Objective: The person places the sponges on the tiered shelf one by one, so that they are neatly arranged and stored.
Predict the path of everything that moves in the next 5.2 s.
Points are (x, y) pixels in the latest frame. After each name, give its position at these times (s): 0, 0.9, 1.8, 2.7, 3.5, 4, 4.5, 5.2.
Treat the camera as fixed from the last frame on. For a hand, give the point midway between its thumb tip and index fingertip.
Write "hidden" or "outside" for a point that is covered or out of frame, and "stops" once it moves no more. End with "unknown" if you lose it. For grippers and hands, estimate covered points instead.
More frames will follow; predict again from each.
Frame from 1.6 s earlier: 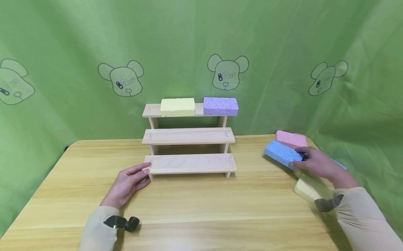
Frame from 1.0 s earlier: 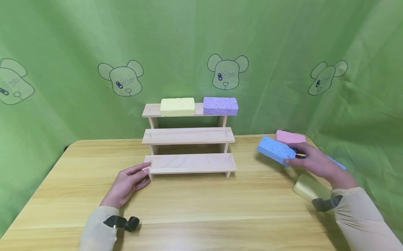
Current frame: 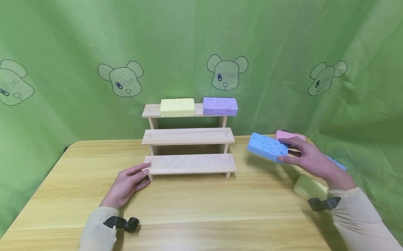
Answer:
blue sponge: (268, 148) (261, 146) (254, 142) (243, 140) (235, 139) (229, 138) (224, 137) (213, 137)
right hand: (287, 148) (280, 147) (275, 142) (264, 139) (256, 139) (250, 137) (245, 136) (235, 136)

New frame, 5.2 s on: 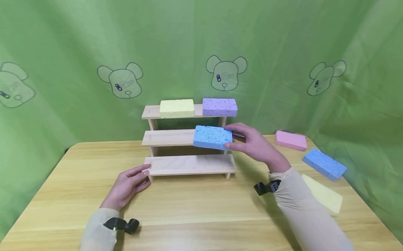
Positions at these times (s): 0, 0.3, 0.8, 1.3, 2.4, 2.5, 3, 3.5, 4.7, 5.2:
blue sponge: (213, 137) (207, 138) (201, 138) (193, 139) (176, 138) stops
right hand: (234, 136) (229, 137) (222, 136) (214, 136) (197, 135) (197, 134) (196, 135) (204, 134) (236, 142) (253, 146)

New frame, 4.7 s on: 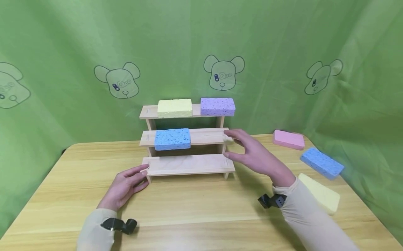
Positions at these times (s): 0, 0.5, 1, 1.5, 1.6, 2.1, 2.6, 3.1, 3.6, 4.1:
yellow sponge: (319, 193) (319, 193) (319, 193) (319, 193) (319, 193) (319, 193) (319, 193) (314, 193) (315, 193) (309, 187)
right hand: (234, 142) (251, 145) (265, 150) (289, 159) (294, 161) (312, 174) (328, 186) (325, 195) (327, 195) (325, 181)

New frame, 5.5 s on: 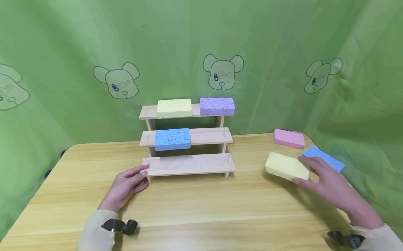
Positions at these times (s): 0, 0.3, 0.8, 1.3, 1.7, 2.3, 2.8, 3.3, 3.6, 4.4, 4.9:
yellow sponge: (287, 167) (281, 166) (272, 159) (265, 157) (262, 156) (254, 153) (247, 150) (241, 146) (238, 142) (231, 139) (229, 138)
right hand: (305, 166) (300, 165) (291, 158) (283, 156) (281, 155) (273, 153) (266, 150) (260, 145) (257, 141) (249, 136) (248, 136)

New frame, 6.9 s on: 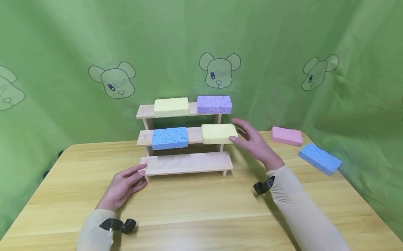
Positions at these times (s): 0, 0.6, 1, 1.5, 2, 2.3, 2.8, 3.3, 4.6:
blue sponge: (320, 159) (320, 159) (320, 159) (320, 159) (320, 159) (320, 159) (320, 158) (319, 157) (309, 157)
right hand: (241, 129) (259, 129) (270, 135) (293, 142) (319, 148) (331, 153) (334, 158) (333, 161) (325, 159)

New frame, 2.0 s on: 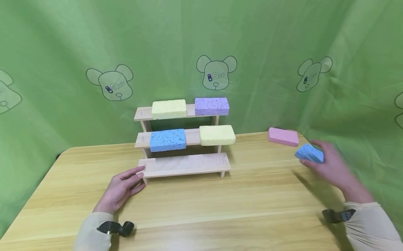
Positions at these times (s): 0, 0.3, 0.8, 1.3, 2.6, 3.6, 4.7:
blue sponge: (312, 155) (312, 155) (315, 157) (314, 157) (305, 157) (287, 157) (272, 160)
right hand: (315, 148) (327, 153) (329, 158) (329, 161) (321, 158) (304, 159) (290, 159)

